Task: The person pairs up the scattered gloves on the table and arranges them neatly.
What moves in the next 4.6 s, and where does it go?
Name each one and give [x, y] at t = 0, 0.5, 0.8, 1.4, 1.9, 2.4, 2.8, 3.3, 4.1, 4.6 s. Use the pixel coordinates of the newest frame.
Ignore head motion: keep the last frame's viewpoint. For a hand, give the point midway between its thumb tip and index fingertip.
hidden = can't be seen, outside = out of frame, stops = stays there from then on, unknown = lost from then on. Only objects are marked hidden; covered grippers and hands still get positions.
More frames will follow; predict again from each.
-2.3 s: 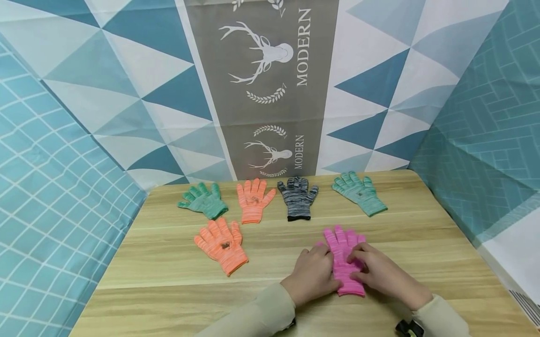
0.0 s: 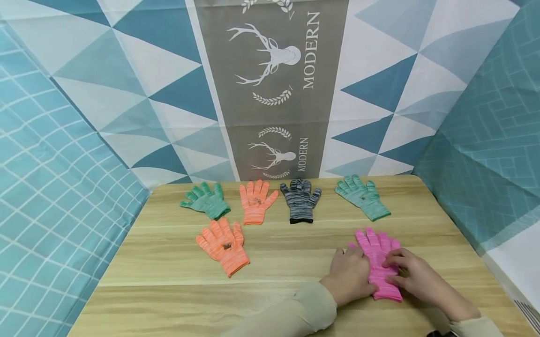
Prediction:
pink knit gloves: [380, 264] [388, 268] [392, 267] [402, 267] [402, 266] [396, 274] stops
left hand: [368, 286] [377, 290] [382, 290] [390, 288] [388, 284] [387, 287] [370, 284] [334, 284] [279, 281] [246, 253]
right hand: [381, 277] [390, 279] [395, 278] [403, 278] [405, 268] [397, 263] [391, 252] [387, 226] [373, 201] [369, 207]

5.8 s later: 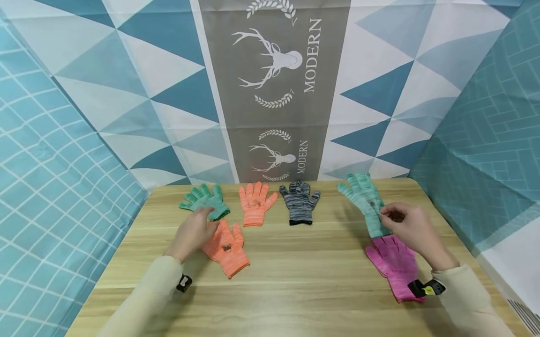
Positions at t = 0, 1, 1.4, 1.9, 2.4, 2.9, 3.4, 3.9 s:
light green knit glove: [366, 203] [361, 222] [359, 222] [353, 222] [353, 220] [353, 220] [353, 224] [354, 228]
green knit glove: [208, 201] [215, 202] [227, 195] [272, 237] [288, 254] [295, 261] [298, 267] [301, 276]
left hand: [210, 217] [200, 208] [212, 195] [255, 235] [273, 252] [280, 259] [283, 266] [287, 278]
right hand: [379, 217] [375, 236] [373, 236] [367, 236] [368, 235] [368, 236] [368, 240] [368, 245]

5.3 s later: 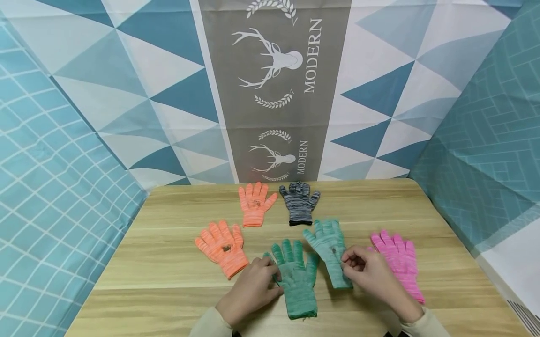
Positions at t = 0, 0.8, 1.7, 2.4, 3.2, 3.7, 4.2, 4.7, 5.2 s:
light green knit glove: [330, 251] [307, 259] [302, 268] [304, 268] [305, 273] stops
left hand: [278, 291] [286, 287] [286, 292] [286, 292] [287, 293] [286, 294] [304, 320] stops
right hand: [340, 268] [317, 275] [307, 284] [306, 288] [311, 315] [310, 322] [310, 320] [315, 288] [316, 257]

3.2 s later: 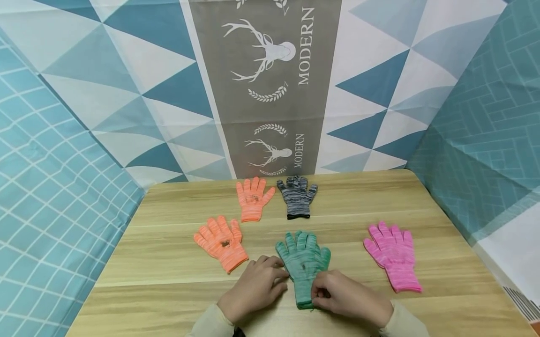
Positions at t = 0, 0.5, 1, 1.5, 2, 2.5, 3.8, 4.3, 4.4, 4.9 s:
left hand: [285, 286] [284, 287] [302, 313] [302, 314] [302, 311] [300, 315] [301, 320] [300, 319] [302, 318] [306, 318]
right hand: [308, 307] [308, 314] [308, 312] [312, 281] [314, 250] [325, 251] [317, 255] [323, 260] [323, 257] [317, 248]

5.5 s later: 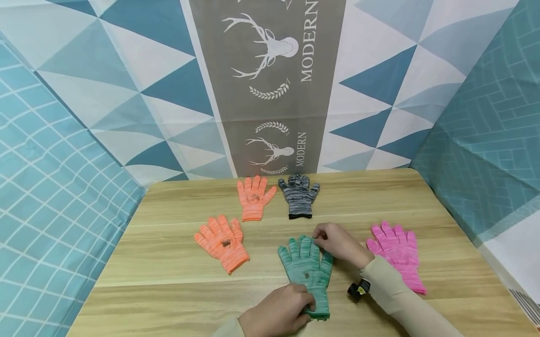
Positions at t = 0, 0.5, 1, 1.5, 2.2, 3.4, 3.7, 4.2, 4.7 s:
left hand: [307, 320] [307, 320] [307, 319] [304, 322] [303, 321] [301, 309] [286, 280] [278, 252] [278, 252]
right hand: [310, 243] [314, 241] [312, 241] [301, 239] [297, 236] [300, 241] [308, 266] [306, 303] [306, 304]

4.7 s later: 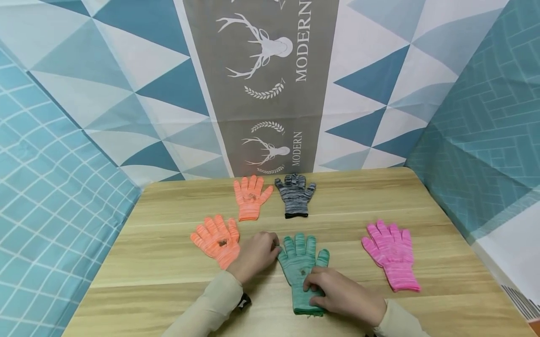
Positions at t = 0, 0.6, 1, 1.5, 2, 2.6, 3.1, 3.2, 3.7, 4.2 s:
light green knit glove: [302, 270] [301, 270] [302, 270] [303, 270] [301, 270] [303, 269] [320, 260] [324, 256] [336, 244] [338, 231]
left hand: [274, 251] [284, 243] [283, 244] [289, 265] [289, 289] [293, 285] [310, 273] [313, 270] [326, 260] [331, 244]
right hand: [302, 302] [302, 303] [303, 303] [300, 286] [295, 283] [299, 286] [318, 273] [321, 270] [331, 259] [335, 243]

